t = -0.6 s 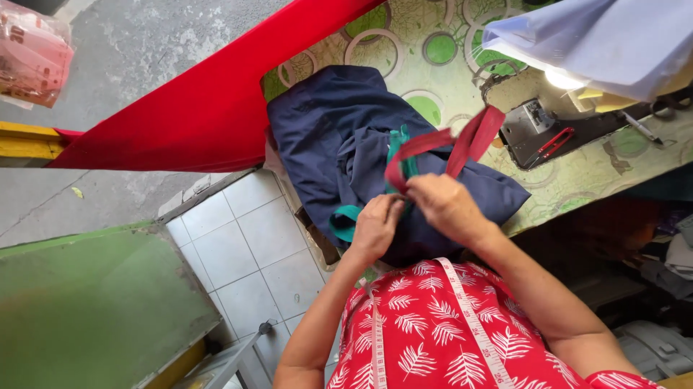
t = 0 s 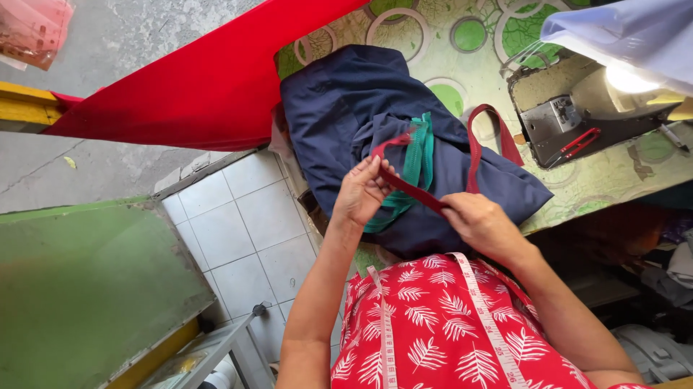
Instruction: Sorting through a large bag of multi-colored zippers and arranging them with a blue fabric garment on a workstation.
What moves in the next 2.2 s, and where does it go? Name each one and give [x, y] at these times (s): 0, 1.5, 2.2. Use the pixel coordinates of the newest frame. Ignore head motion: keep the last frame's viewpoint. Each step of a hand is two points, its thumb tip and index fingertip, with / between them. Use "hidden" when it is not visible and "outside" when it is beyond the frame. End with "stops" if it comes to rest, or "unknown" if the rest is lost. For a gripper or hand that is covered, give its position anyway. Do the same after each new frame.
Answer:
dark red zipper: [472, 178] [496, 177] [502, 182]
left hand: [379, 160]/[381, 158] [374, 137]/[361, 124] [380, 160]/[373, 156]
right hand: [445, 210]/[440, 201] [432, 155]/[423, 143] [436, 152]/[430, 150]

